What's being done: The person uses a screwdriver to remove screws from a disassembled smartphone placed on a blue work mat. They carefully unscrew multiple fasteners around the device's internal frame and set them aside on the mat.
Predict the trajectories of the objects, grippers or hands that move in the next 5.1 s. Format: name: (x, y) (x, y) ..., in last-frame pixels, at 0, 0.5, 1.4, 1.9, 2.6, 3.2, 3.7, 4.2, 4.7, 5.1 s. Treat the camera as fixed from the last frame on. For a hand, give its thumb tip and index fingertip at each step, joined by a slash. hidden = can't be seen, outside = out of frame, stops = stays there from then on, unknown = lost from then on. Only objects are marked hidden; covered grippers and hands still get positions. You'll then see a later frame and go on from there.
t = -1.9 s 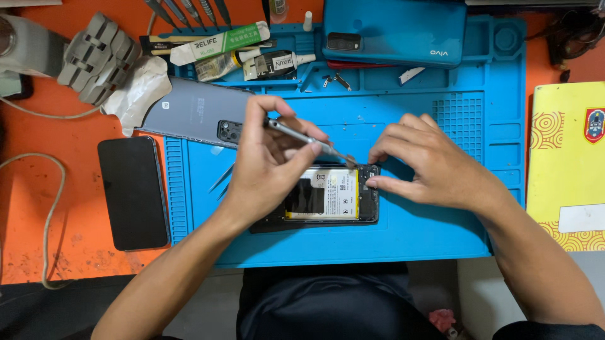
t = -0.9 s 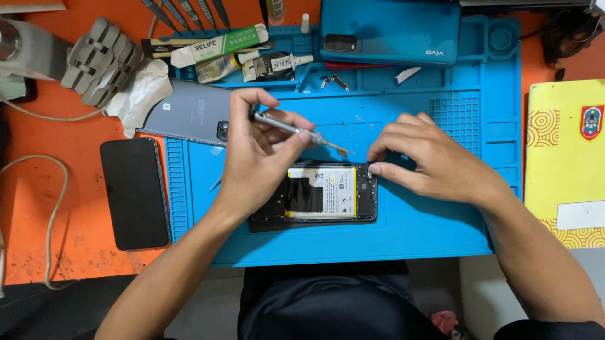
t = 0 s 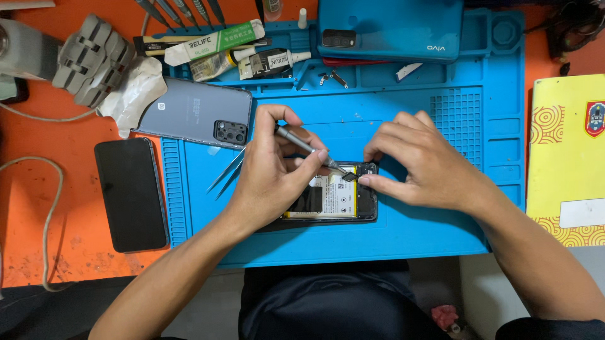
gray precision screwdriver: (307, 148) (306, 148) (286, 114) (278, 115) (322, 201) (318, 203) (319, 202) (319, 202) (314, 201) (304, 219)
small dark metal plate: (349, 177) (349, 176) (330, 125) (330, 130) (373, 203) (366, 203) (369, 202) (368, 201) (368, 206) (354, 220)
left hand: (325, 154)/(301, 130) (324, 154)/(300, 130) (304, 119)/(271, 100) (295, 118)/(259, 100) (337, 206)/(305, 197) (334, 206)/(302, 198) (336, 205)/(303, 197) (335, 206)/(302, 198) (332, 207)/(296, 198) (320, 222)/(284, 217)
right hand: (360, 182)/(368, 164) (360, 181)/(368, 164) (355, 184)/(368, 164) (363, 173)/(366, 166) (378, 190)/(368, 163) (376, 192)/(367, 164) (372, 197)/(368, 165) (373, 197)/(367, 165) (374, 192)/(369, 165) (372, 198)/(368, 164)

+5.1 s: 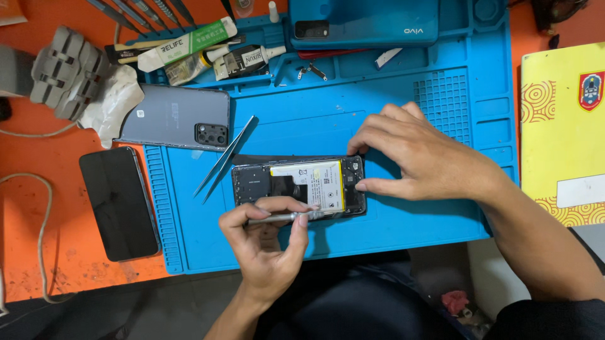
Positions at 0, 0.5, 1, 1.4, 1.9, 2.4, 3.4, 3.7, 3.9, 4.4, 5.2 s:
gray precision screwdriver: (286, 217) (287, 217) (284, 217) (310, 234) hidden hidden (286, 168) (290, 169) (304, 183) hidden hidden
small dark metal plate: (337, 215) (337, 215) (335, 217) (343, 221) hidden hidden (334, 176) (336, 175) (338, 180) hidden hidden
left hand: (304, 220)/(264, 218) (304, 218)/(265, 218) (303, 217)/(262, 216) (327, 243)/(302, 242) (372, 260)/(373, 257) (370, 239)/(364, 249) (302, 168)/(275, 156) (306, 170)/(282, 158) (321, 188)/(311, 168) (347, 200)/(352, 201) (345, 185)/(357, 194)
right hand: (359, 191)/(353, 157) (359, 188)/(353, 157) (357, 187)/(352, 158) (356, 186)/(354, 159) (356, 180)/(353, 160) (354, 178)/(352, 160) (344, 174)/(350, 159) (344, 173)/(350, 158) (346, 175)/(352, 159) (359, 169)/(351, 159) (359, 168)/(352, 161)

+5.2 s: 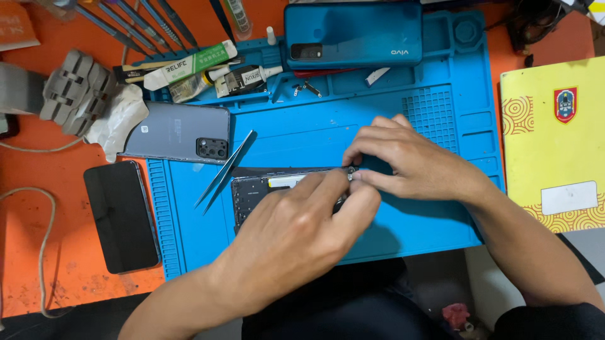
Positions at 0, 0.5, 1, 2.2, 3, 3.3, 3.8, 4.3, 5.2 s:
gray precision screwdriver: hidden hidden (326, 176) (326, 175) (323, 181) hidden hidden hidden (305, 170)
left hand: (341, 190)/(352, 198) (342, 199)/(357, 204) (333, 176)/(340, 178) (367, 174)/(337, 175) (333, 187)/(331, 162) (337, 191)/(344, 188) (342, 200)/(353, 207) (341, 189)/(355, 188) (329, 173)/(307, 148)

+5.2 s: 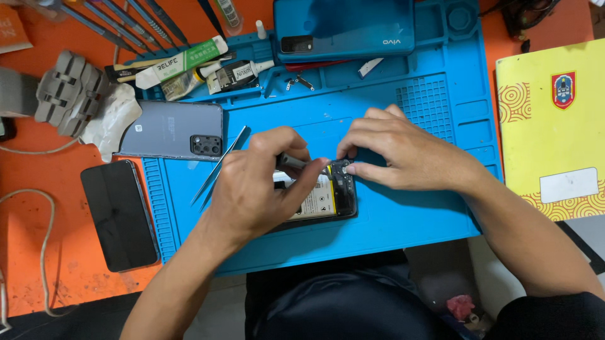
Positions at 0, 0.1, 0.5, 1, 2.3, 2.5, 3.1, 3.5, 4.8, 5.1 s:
gray precision screwdriver: (299, 164) (298, 165) (316, 177) (321, 178) (314, 168) (313, 168) (315, 170) (315, 171) (314, 168) (309, 165)
left hand: (323, 167)/(299, 142) (322, 169)/(297, 145) (343, 186)/(322, 155) (347, 188)/(329, 159) (337, 179)/(317, 149) (336, 180)/(318, 151) (337, 181)/(314, 152) (339, 182)/(314, 152) (340, 179)/(311, 150) (334, 172)/(307, 143)
right hand: (347, 172)/(341, 162) (346, 173)/(340, 162) (345, 175)/(340, 162) (347, 178)/(340, 162) (352, 200)/(342, 164) (351, 199)/(341, 162) (353, 195)/(343, 163) stops

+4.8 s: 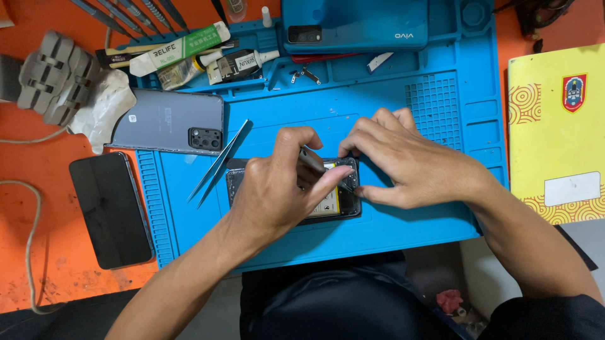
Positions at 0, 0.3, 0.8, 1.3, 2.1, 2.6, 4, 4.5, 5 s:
left hand: (346, 179)/(317, 147) (340, 171)/(313, 141) (341, 174)/(314, 146) (343, 177)/(318, 148) (347, 183)/(324, 154) (345, 182)/(322, 153) (367, 200)/(378, 212) (382, 229)/(389, 236) (372, 211)/(379, 217)
right hand: (353, 193)/(344, 160) (353, 193)/(345, 160) (353, 193)/(345, 160) (353, 189)/(346, 160) (353, 192)/(346, 160) (353, 193)/(345, 160) (358, 179)/(344, 161) (356, 175)/(344, 161) (352, 175)/(344, 162)

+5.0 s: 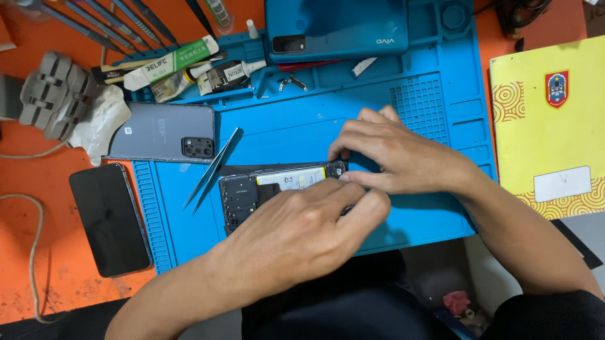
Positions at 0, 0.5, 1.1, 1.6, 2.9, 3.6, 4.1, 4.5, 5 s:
gray precision screwdriver: hidden hidden (315, 175) hidden hidden (301, 159) hidden hidden hidden
left hand: (355, 210)/(360, 215) (340, 201)/(339, 191) (328, 184)/(320, 167) (344, 193)/(354, 210) (343, 191)/(357, 203) (315, 167)/(301, 146) (330, 177)/(327, 160) (344, 194)/(355, 197) (327, 173)/(337, 198)
right hand: (340, 177)/(332, 164) (334, 179)/(333, 165) (338, 181)/(332, 165) (347, 173)/(332, 164) (335, 164)/(338, 166) (337, 173)/(335, 165) (337, 175)/(339, 163) (338, 171)/(338, 166) (343, 143)/(338, 139)

